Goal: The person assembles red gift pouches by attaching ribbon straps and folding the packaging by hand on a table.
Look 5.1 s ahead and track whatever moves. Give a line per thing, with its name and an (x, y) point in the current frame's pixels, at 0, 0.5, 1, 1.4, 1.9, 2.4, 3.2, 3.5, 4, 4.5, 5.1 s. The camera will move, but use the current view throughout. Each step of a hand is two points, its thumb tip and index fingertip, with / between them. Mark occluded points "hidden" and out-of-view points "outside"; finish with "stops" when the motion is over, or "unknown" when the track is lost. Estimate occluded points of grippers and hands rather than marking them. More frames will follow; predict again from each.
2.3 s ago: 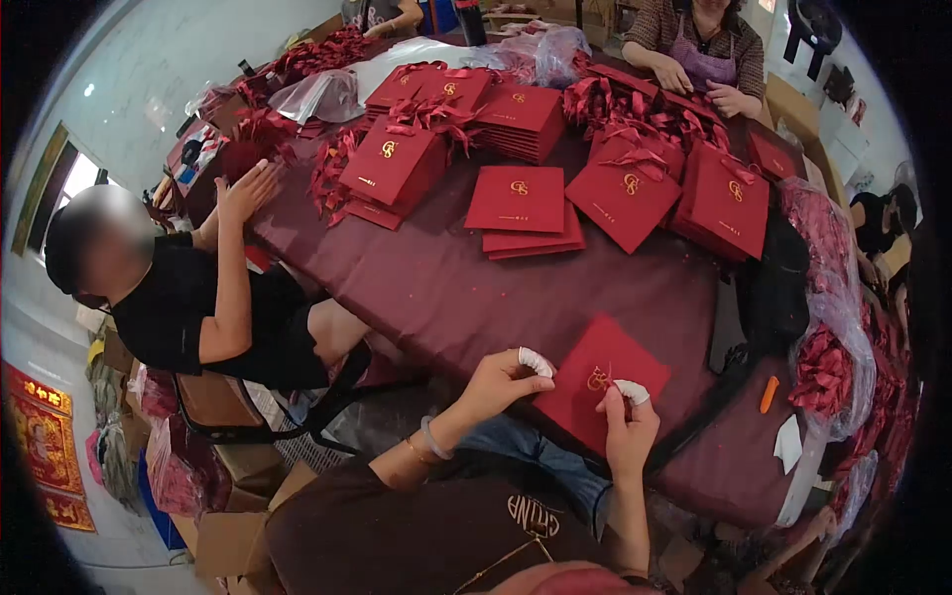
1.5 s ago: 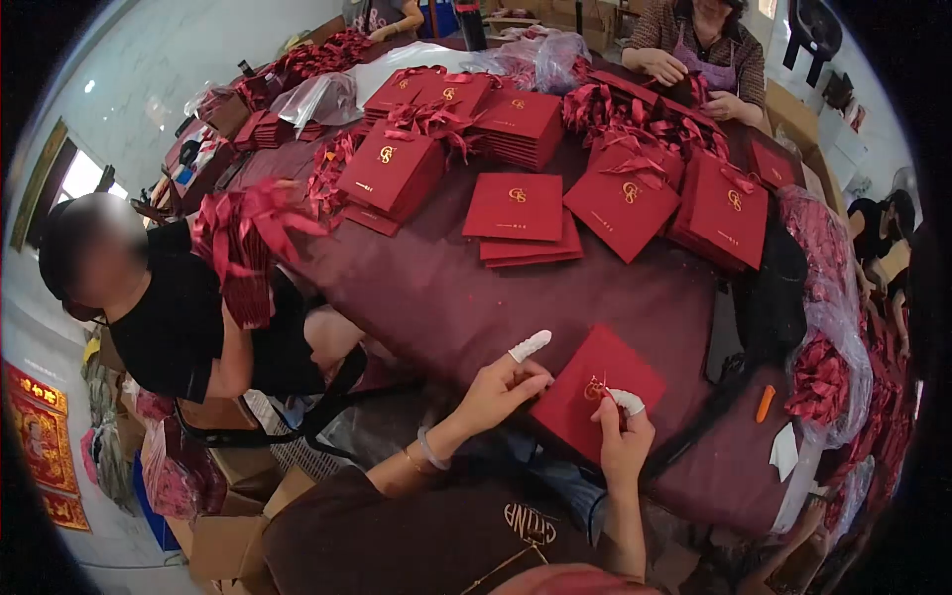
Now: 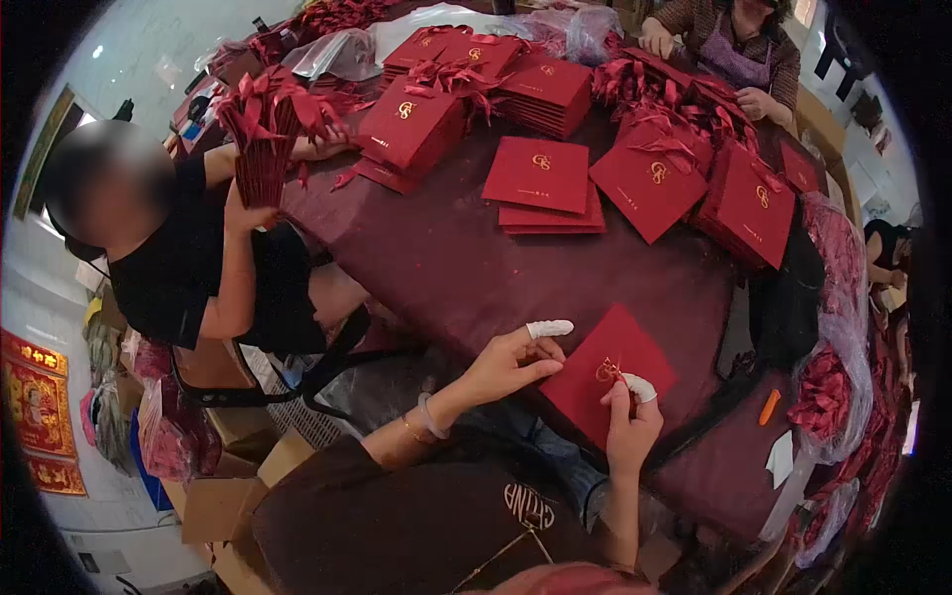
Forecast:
red paper gift bag with gold logo: (608, 375) (609, 376) (609, 376) (611, 374) (611, 374) (612, 375) (614, 371) (614, 373) (617, 365) (635, 378) (626, 376)
red satin ribbon strap: (622, 381) (623, 379) (624, 380) (626, 384) (628, 390) (629, 395) (627, 399) (672, 397) (615, 404) stops
left hand: (555, 368)/(566, 326) (555, 367)/(567, 326) (555, 368)/(567, 328) (554, 368)/(565, 328) (553, 371)/(563, 329) (554, 368)/(564, 329) (556, 367)/(565, 325) (560, 362)/(563, 325) (564, 365)/(567, 331) (577, 389)/(597, 350) (576, 379)/(576, 329)
right hand: (619, 384)/(617, 377) (618, 384)/(617, 376) (619, 383)/(617, 375) (621, 383)/(623, 365) (618, 383)/(623, 366) (618, 385)/(622, 368) (610, 391)/(623, 380) (678, 406)/(684, 397) (598, 393)/(601, 385) (604, 397)/(613, 387) (609, 399)/(618, 388)

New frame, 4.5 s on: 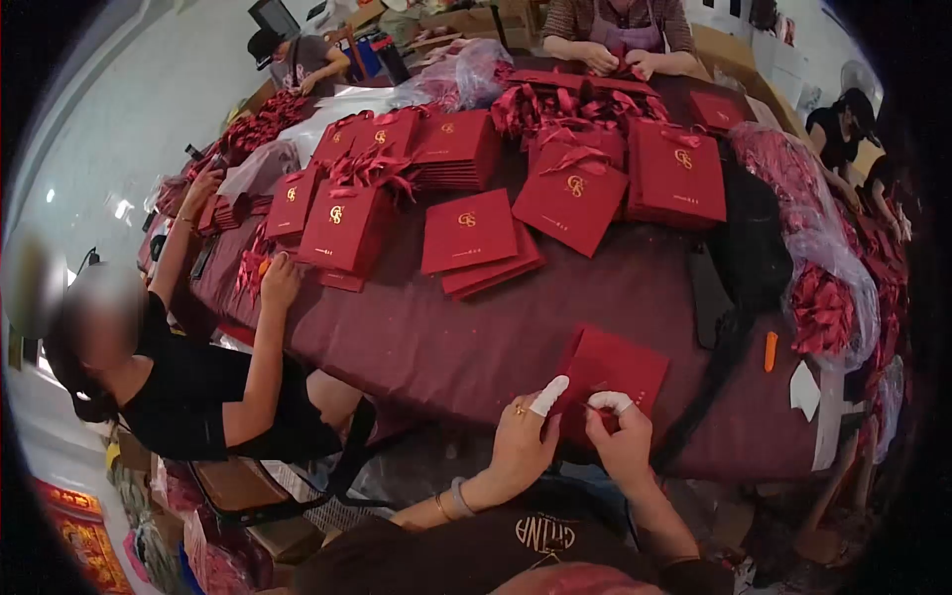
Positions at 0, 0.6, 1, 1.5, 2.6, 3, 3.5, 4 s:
red paper gift bag with gold logo: (610, 387) (605, 387) (603, 383) (602, 382) (592, 384) stops
left hand: (560, 415)/(562, 375) (558, 407)/(541, 362) (555, 428)/(550, 375) (554, 429)/(536, 368) (545, 435)/(543, 380) (544, 435)/(544, 383) stops

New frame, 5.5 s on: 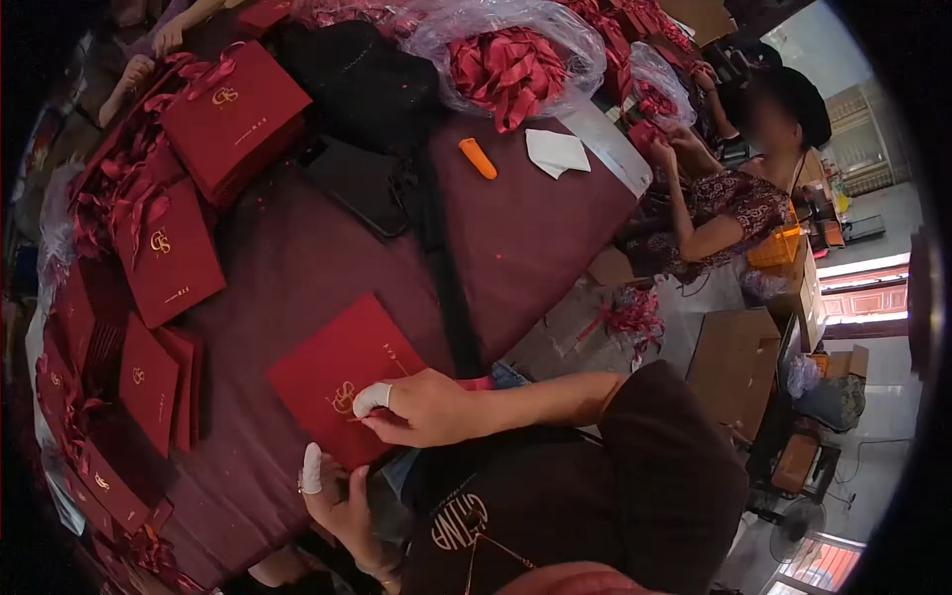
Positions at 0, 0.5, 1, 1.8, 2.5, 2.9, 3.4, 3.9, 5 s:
red paper gift bag with gold logo: (348, 381) (352, 383) (351, 384) (341, 401) (330, 408) (336, 403) (341, 399) (340, 400) (338, 409)
red satin ribbon strap: (473, 384) (480, 376) (468, 383) (369, 400) (364, 403) (364, 406) (371, 409) (367, 409) (346, 415)
left hand: (359, 466)/(309, 444) (369, 472)/(318, 452) (368, 467)/(318, 447) (342, 458)/(301, 433) (342, 458)/(298, 438) (364, 461)/(285, 432) (345, 454)/(298, 423) (348, 452)/(300, 422) (345, 457)/(288, 433)
right hand: (372, 423)/(365, 408) (375, 423)/(366, 405) (373, 421)/(362, 406) (382, 407)/(364, 395) (359, 413)/(350, 403) (359, 418)/(349, 410) (355, 423)/(346, 410) (353, 420)/(346, 410) (348, 425)/(339, 417)

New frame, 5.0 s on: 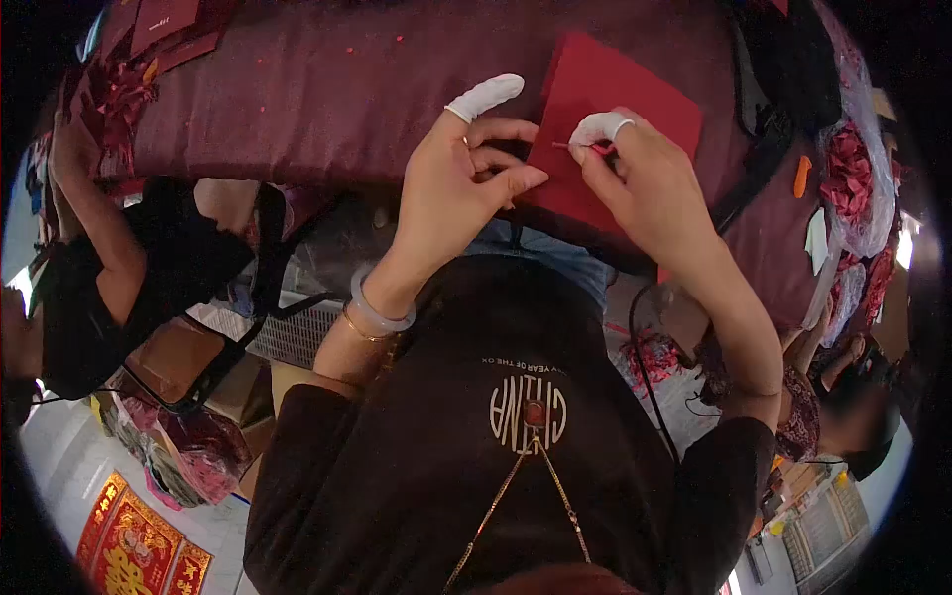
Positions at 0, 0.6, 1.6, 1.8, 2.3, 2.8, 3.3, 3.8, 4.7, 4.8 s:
red paper gift bag with gold logo: (610, 137) (613, 137) (612, 130) (611, 128) (605, 120) (665, 158) (641, 164) (637, 166) (640, 169) (646, 178)
red satin ribbon strap: (601, 149) (650, 153) (609, 175) (599, 178) (571, 165) (618, 219) (623, 215) (588, 205) (610, 208) (627, 220)
left hand: (537, 173)/(511, 86) (531, 161)/(517, 91) (529, 167)/(517, 90) (530, 172)/(517, 91) (517, 168)/(494, 79) (565, 204)/(575, 136) (545, 196)/(581, 134) (480, 191)/(481, 151) (555, 203)/(554, 139) (557, 204)/(555, 139)
right hand: (586, 158)/(589, 141) (614, 149)/(613, 137) (583, 178)/(589, 168) (576, 183)/(585, 169) (563, 170)/(569, 161) (594, 203)/(604, 189) (603, 233)/(612, 188) (611, 219)/(605, 194) (631, 222)/(626, 177) (672, 244)/(672, 190)

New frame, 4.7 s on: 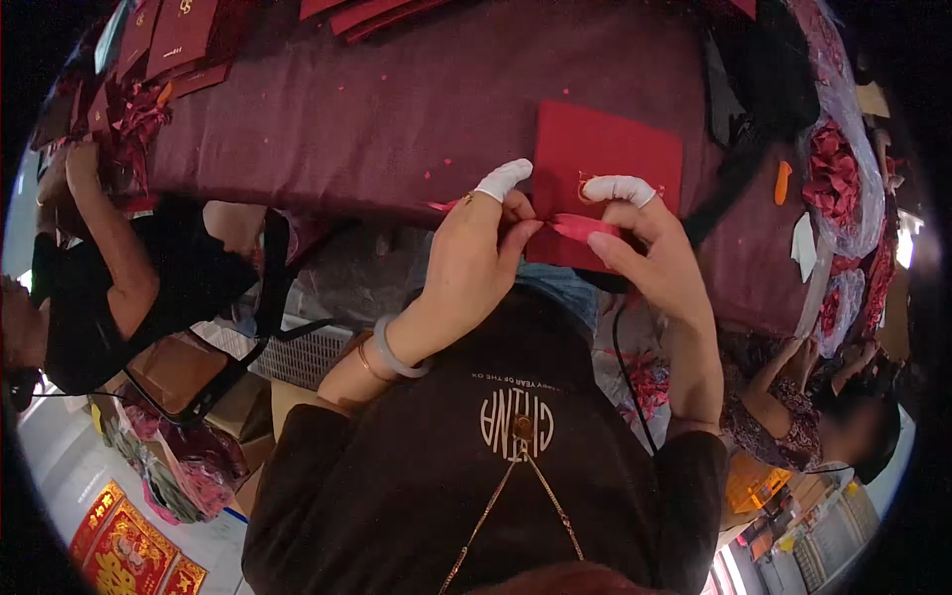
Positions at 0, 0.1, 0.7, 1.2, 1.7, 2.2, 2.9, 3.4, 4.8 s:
red satin ribbon strap: (577, 228) (592, 237) (586, 233) (602, 264) (592, 246) (588, 252) (575, 248) (578, 247) (572, 233)
left hand: (527, 225)/(522, 166) (528, 226)/(522, 166) (527, 222)/(514, 152) (546, 160)/(540, 110) (526, 156)/(509, 111) (529, 166)/(508, 119) (530, 166)/(506, 121) (531, 168)/(510, 126) (533, 180)/(488, 119)
right hand: (597, 239)/(591, 197) (636, 257)/(635, 205) (751, 217)/(742, 190) (659, 194)/(639, 165) (623, 189)/(626, 165) (624, 182)/(626, 164) (580, 153)/(583, 137) (585, 156)/(585, 137) (571, 175)/(563, 152)

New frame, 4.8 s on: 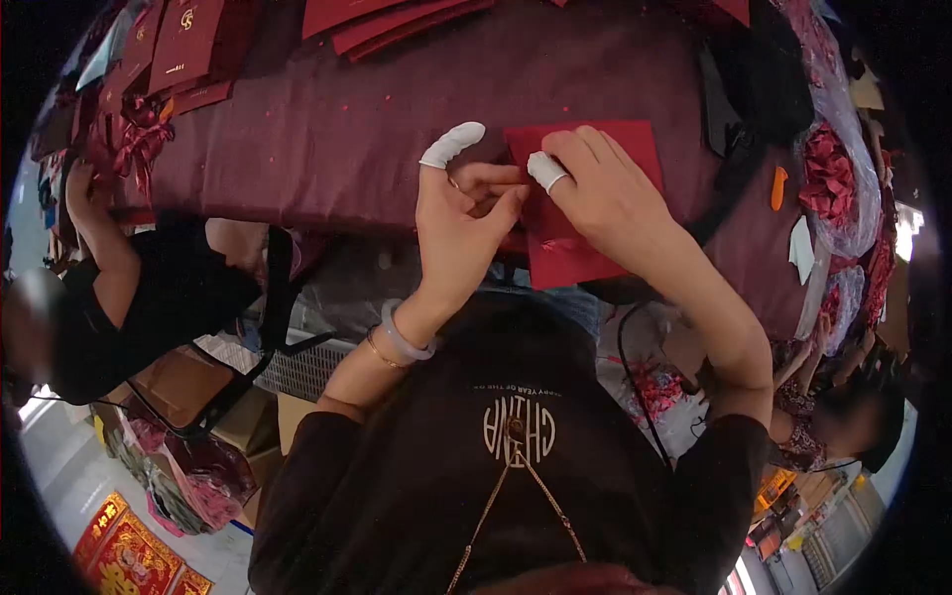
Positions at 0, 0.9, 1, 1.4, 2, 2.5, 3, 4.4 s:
red paper gift bag with gold logo: (586, 202) (592, 203) (592, 204) (591, 204) (601, 224) (585, 241) stops
red satin ribbon strap: (562, 244) (578, 259) (578, 258) (575, 259) (614, 228) (568, 247) (560, 261) (590, 271)
left hand: (522, 193)/(476, 133) (526, 188)/(468, 114) (525, 190)/(468, 115) (518, 189)/(460, 119) (523, 195)/(509, 129) (467, 285)/(457, 252) (475, 290)/(467, 262) (549, 362)/(566, 351)
right hand: (560, 187)/(551, 163) (570, 171)/(568, 157) (565, 175)/(564, 159) (553, 178)/(546, 154) (623, 156)/(596, 128) (601, 186)/(575, 147) (573, 266)/(544, 184) (632, 210)/(626, 166)

